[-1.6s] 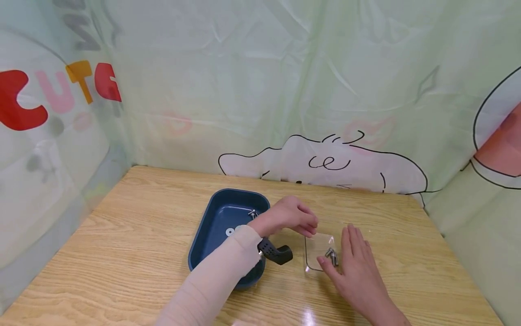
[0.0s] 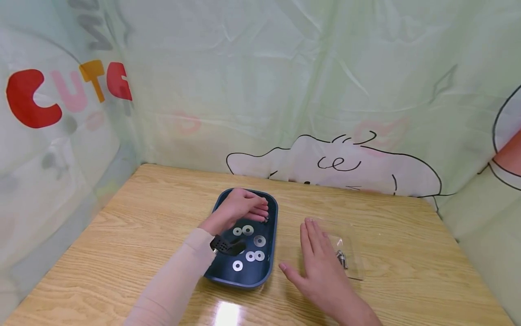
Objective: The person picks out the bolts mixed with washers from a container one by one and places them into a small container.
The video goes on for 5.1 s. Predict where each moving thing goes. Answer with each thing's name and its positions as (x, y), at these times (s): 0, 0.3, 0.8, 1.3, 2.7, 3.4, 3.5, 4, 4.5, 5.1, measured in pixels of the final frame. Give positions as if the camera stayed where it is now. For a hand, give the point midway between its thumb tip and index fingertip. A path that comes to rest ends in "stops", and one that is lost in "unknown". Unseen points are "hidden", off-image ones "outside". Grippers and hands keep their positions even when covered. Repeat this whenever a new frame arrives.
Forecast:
short silver bolt: (266, 218) (266, 218) (266, 218) (266, 218) (271, 225) (268, 219) (267, 218) (272, 213) (286, 211) (313, 220)
left hand: (279, 202) (275, 205) (277, 209) (278, 214) (283, 223) (281, 218) (282, 216) (287, 211) (299, 211) (326, 220)
right hand: (302, 241) (290, 243) unknown

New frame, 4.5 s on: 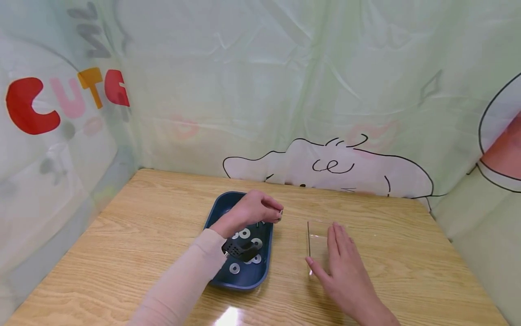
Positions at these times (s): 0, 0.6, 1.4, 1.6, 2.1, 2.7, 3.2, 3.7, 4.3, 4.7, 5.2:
short silver bolt: (281, 213) (308, 221) (332, 233) (334, 236) (336, 242) (332, 247) (317, 249) stops
left hand: (294, 213) (320, 221) (343, 234) (346, 236) (349, 241) (346, 244) (344, 238) (337, 226) (313, 213) (298, 208) (283, 205)
right hand: (331, 240) (347, 245) (353, 249) (353, 249) unknown

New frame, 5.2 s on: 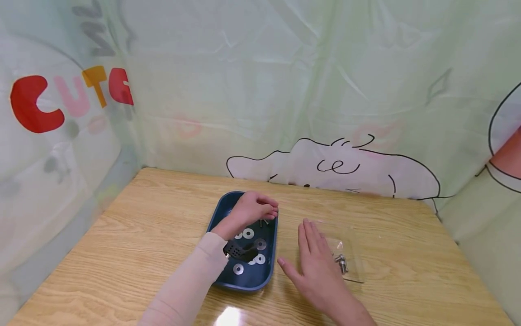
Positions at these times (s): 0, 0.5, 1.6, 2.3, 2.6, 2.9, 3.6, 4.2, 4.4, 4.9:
short silver bolt: (267, 221) (267, 221) (267, 221) (271, 222) (272, 221) (271, 219) (265, 218) (272, 213) (278, 213) (291, 216)
left hand: (288, 206) (276, 206) (280, 220) (284, 221) (284, 219) (284, 215) (279, 211) (288, 205) (292, 205) (306, 209)
right hand: (301, 239) (284, 244) unknown

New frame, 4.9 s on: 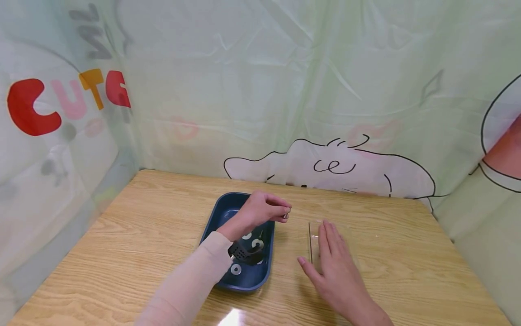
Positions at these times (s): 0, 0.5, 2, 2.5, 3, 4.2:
short silver bolt: (287, 216) (303, 224) (332, 240) (336, 248) (335, 252) (334, 253)
left hand: (302, 209) (320, 218) (346, 239) (349, 246) (346, 251) (336, 227)
right hand: (321, 240) (339, 243) (356, 251) (356, 254) (356, 254) (348, 248)

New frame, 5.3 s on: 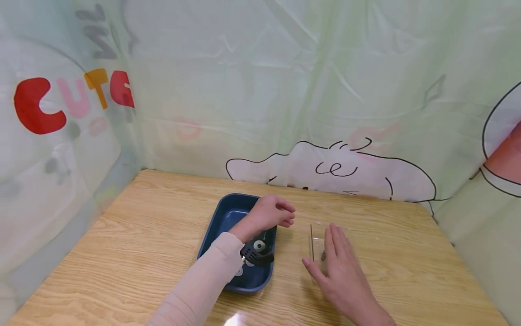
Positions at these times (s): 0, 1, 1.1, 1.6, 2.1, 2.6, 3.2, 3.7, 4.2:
short silver bolt: (265, 235) (265, 235) (265, 235) (265, 235) (265, 235) (268, 238) (269, 238) (270, 235) (274, 225)
left hand: (307, 213) (282, 211) (280, 213) (275, 224) (276, 229) (281, 232) (282, 234) (284, 228) (289, 219)
right hand: (328, 242) (302, 241) (300, 242) (286, 249) unknown

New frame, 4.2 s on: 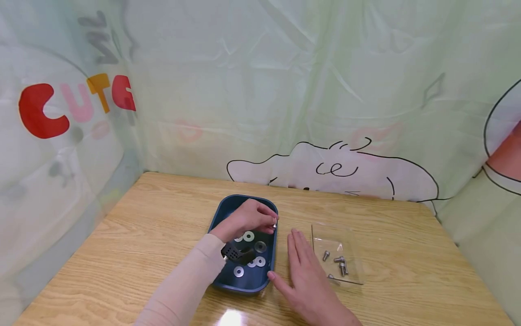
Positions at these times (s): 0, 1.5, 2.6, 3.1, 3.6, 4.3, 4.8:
short silver bolt: (274, 225) (317, 237) (338, 254) (337, 257) (337, 259) hidden hidden
left hand: (289, 220) (333, 231) (352, 251) (351, 254) (351, 255) (338, 229) (316, 215)
right hand: (290, 250) (347, 251) (358, 255) (358, 255) (357, 255) (344, 245) (327, 241)

